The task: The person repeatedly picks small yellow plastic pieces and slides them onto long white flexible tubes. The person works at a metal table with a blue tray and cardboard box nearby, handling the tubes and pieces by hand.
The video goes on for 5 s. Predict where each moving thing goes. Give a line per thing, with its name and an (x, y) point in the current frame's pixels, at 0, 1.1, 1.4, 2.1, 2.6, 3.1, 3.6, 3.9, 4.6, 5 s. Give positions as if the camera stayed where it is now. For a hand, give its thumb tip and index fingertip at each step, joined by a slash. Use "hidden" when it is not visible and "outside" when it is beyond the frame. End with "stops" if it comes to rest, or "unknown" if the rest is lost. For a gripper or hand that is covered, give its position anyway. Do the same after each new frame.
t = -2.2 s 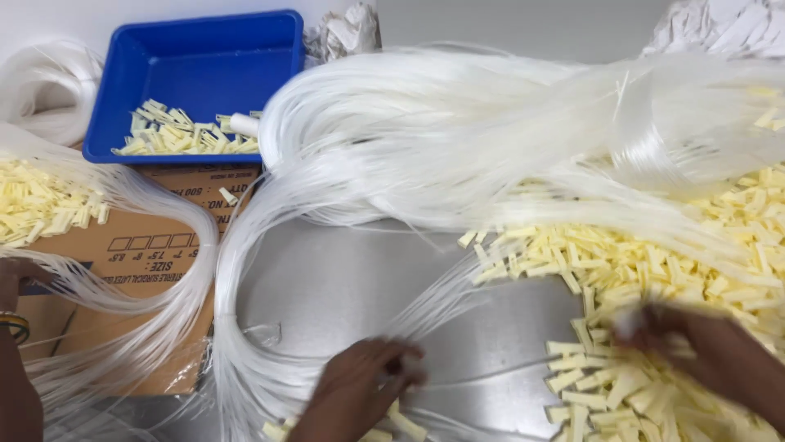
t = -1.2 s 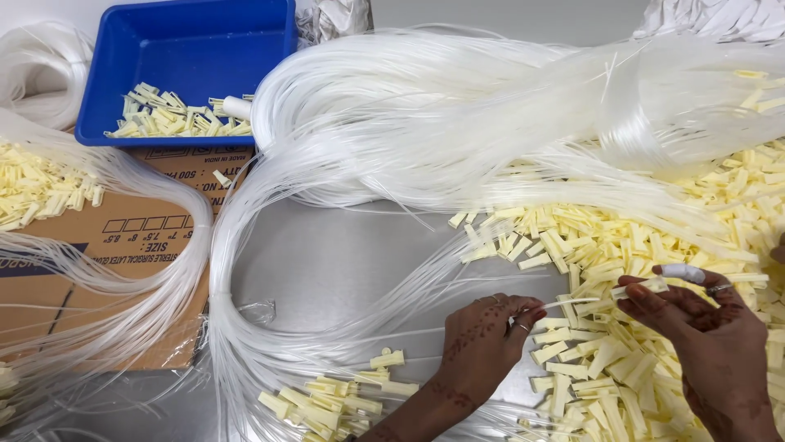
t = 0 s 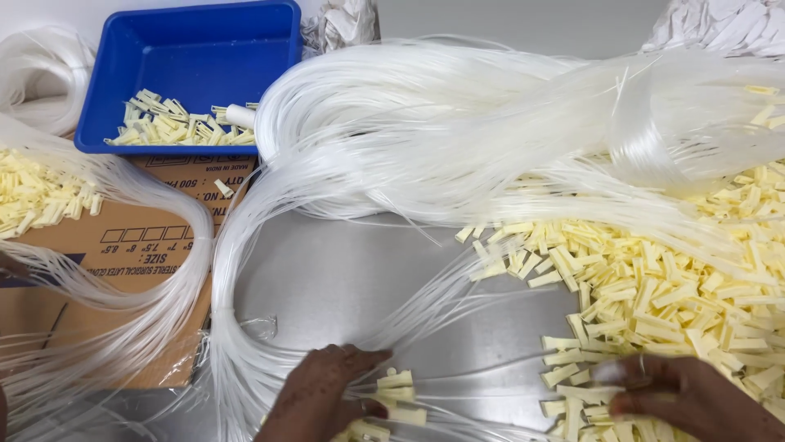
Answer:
yellow plastic piece: hidden hidden (572, 407) (612, 352) (592, 340) (601, 336) (592, 350) (587, 351) hidden hidden
white flexible tube: hidden (444, 310) (512, 335) (553, 353) (550, 343) (558, 339) (551, 346) (550, 356) hidden hidden
left hand: (385, 402)/(389, 371) (476, 311)/(482, 305) (537, 329)/(544, 331) (558, 364)/(556, 360) (553, 363)/(554, 335) (554, 361)/(552, 342) (546, 363)/(547, 352) (542, 355)/(546, 383) (434, 332)/(432, 328) (458, 320)/(455, 297)
right hand: (617, 404)/(611, 383) (528, 422)/(521, 405) (578, 424)/(562, 388) (627, 358)/(633, 344) (628, 346)/(630, 342) (636, 346)/(643, 336) (627, 361)/(645, 343) (618, 357)/(623, 343) (574, 347)/(570, 327) (587, 372)/(575, 338)

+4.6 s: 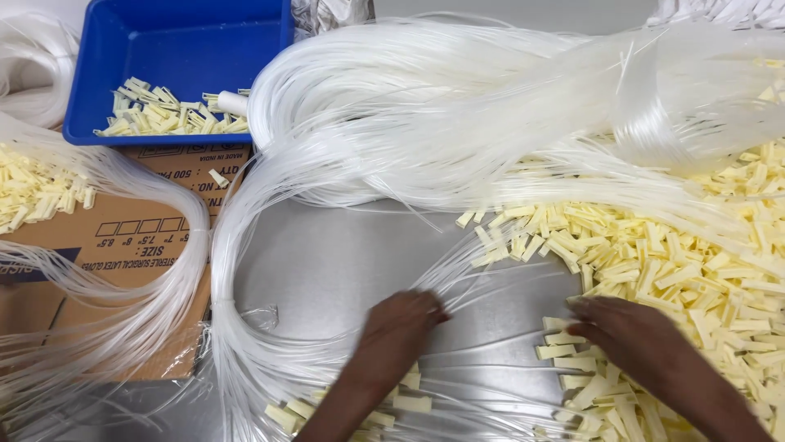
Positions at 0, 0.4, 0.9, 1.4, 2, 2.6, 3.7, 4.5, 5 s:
yellow plastic piece: hidden (577, 340) (655, 313) (626, 323) (580, 333) hidden hidden hidden hidden
white flexible tube: hidden (474, 279) (583, 322) (584, 335) (546, 340) hidden hidden hidden hidden
left hand: (439, 319)/(437, 315) (463, 308)/(460, 284) (566, 332)/(563, 327) (570, 348)/(571, 339) (568, 343)/(565, 326) (414, 335)/(415, 334) (560, 336)/(566, 325) (563, 339)/(559, 327) (560, 349)/(567, 331)
right hand: (580, 334)/(576, 315) (592, 359)/(580, 325) (654, 324)/(666, 298) (629, 330)/(630, 312) (620, 341)/(617, 328) (532, 356)/(520, 328) (571, 352)/(571, 317) (635, 342)/(640, 326) (629, 345)/(640, 336)

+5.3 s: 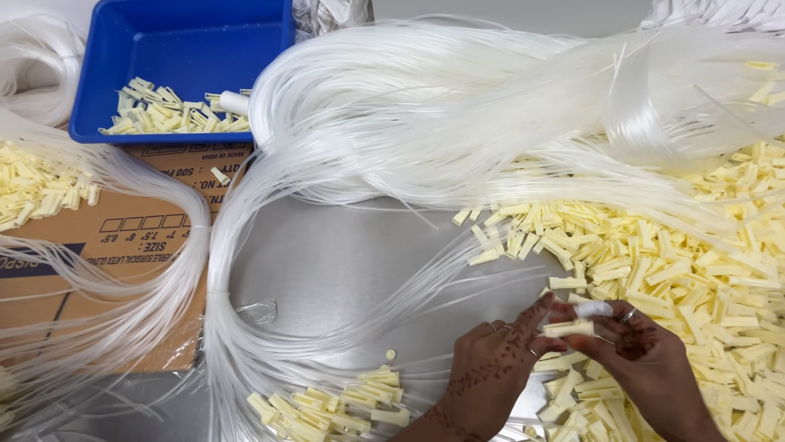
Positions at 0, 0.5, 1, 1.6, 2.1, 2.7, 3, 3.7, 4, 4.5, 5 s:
yellow plastic piece: (567, 329) (465, 320) hidden hidden hidden hidden hidden hidden hidden hidden hidden
white flexible tube: (537, 334) (520, 330) hidden hidden hidden hidden hidden hidden hidden hidden hidden
yellow plastic piece: hidden hidden hidden (655, 294) (589, 303) (557, 327) (392, 380) hidden hidden hidden hidden
white flexible tube: hidden hidden (427, 296) (579, 309) (553, 314) (527, 333) (455, 372) hidden hidden hidden hidden
yellow plastic piece: hidden hidden hidden hidden hidden hidden hidden (622, 297) (649, 309) (579, 320) (561, 319)
white flexible tube: hidden hidden hidden hidden hidden hidden hidden (549, 299) (582, 316) (543, 329) (531, 332)
left hand: (550, 351)/(551, 300) (450, 328)/(452, 323) (416, 311)/(408, 302) (554, 318)/(558, 311) (558, 317)/(561, 293) (542, 338)/(546, 327) (383, 371)/(378, 353) (513, 315)/(523, 300) (568, 325)/(564, 319) (553, 339)/(543, 305) (524, 353)/(530, 328)
right hand: (590, 333)/(583, 317) (620, 335)/(618, 325) (564, 316)/(549, 281) (663, 297)/(676, 278) (604, 311)/(617, 297) (600, 321)/(595, 316) (623, 360)/(616, 339) (618, 305)/(620, 286) (644, 316)/(647, 301) (573, 328)/(567, 317) (599, 324)/(598, 310)

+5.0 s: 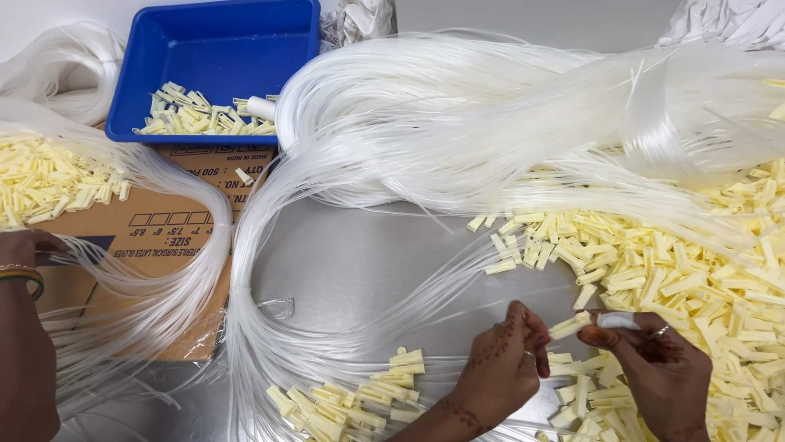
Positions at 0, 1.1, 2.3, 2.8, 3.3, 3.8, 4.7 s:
yellow plastic piece: hidden (578, 299) (609, 324) (583, 326) (421, 340) hidden hidden
white flexible tube: hidden (457, 295) (572, 322) (549, 330) (472, 324) hidden hidden
white flexible tube: hidden hidden hidden hidden hidden (438, 295) (452, 267)
left hand: (532, 357)/(539, 333) (445, 313)/(442, 310) (555, 328)/(563, 318) (568, 342)/(571, 305) (423, 318)/(422, 318) (434, 310)/(418, 311) (441, 283)/(440, 274)
right hand: (608, 333)/(607, 320) (587, 290)/(578, 265) (628, 330)/(631, 319) (626, 324)/(628, 314) (538, 343)/(533, 327) (509, 280)/(511, 285) (470, 359)/(462, 344)

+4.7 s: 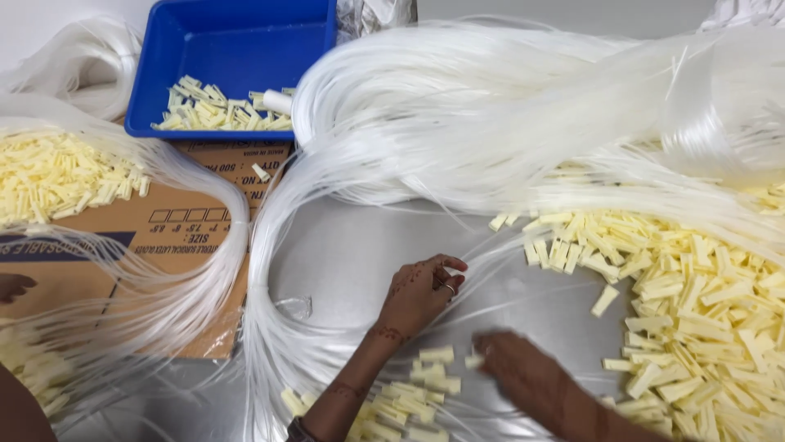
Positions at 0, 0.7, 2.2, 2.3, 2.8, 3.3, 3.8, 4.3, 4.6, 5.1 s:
white flexible tube: (472, 264) (590, 315) hidden hidden hidden hidden hidden hidden hidden hidden
yellow plastic piece: hidden hidden (606, 267) (613, 272) (652, 300) (680, 285) (610, 306) (437, 352) hidden hidden
white flexible tube: hidden hidden (470, 288) (471, 287) (493, 279) (599, 289) (578, 311) (506, 337) hidden hidden
yellow plastic piece: hidden hidden hidden hidden hidden hidden hidden hidden (610, 299) (656, 278)
white flexible tube: hidden hidden hidden hidden hidden hidden hidden hidden (511, 263) (580, 289)
left hand: (461, 281)/(459, 272) (568, 322)/(562, 317) (461, 312)/(452, 315) (463, 316)/(454, 308) (478, 291)/(477, 281) (572, 301)/(568, 296) (579, 319)/(583, 305) (433, 361)/(434, 335) (512, 305)/(500, 293) (552, 302)/(550, 296)
right hand: (489, 358)/(481, 342) (677, 332)/(688, 321) (607, 278)/(623, 252) (627, 292)/(652, 274) (661, 313)/(665, 301) (688, 295)/(704, 280) (633, 305)/(637, 289) (659, 346)/(661, 343) (607, 314)/(618, 297) (661, 286)/(670, 268)

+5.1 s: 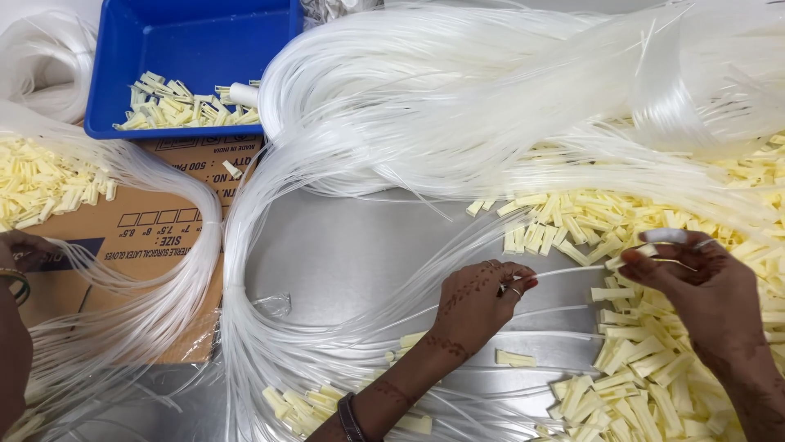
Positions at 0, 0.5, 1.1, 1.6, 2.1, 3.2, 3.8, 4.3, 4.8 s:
yellow plastic piece: (632, 257) (622, 257) (591, 261) (545, 281) (433, 325) hidden hidden hidden hidden
white flexible tube: (558, 271) (567, 285) (548, 269) (512, 288) (491, 327) hidden hidden hidden hidden
yellow plastic piece: hidden hidden hidden hidden hidden (611, 284) (640, 282) (593, 281) (577, 299)
white flexible tube: hidden hidden hidden hidden hidden (504, 261) (581, 295) (559, 290) (546, 309)
left hand: (531, 286)/(529, 280) (542, 297)/(543, 292) (525, 279)/(529, 274) (523, 293)/(528, 279) (418, 332)/(418, 327) (478, 284)/(490, 264) (554, 308)/(560, 297) (534, 313)/(547, 302) (568, 326)/(564, 280)
right hand: (637, 264)/(645, 246) (632, 260)/(633, 249) (617, 270)/(625, 258) (601, 261)/(593, 261) (581, 306)/(563, 311) (645, 283)/(641, 279) (654, 289)/(661, 281) (620, 292)/(617, 272) (631, 297)/(635, 280)

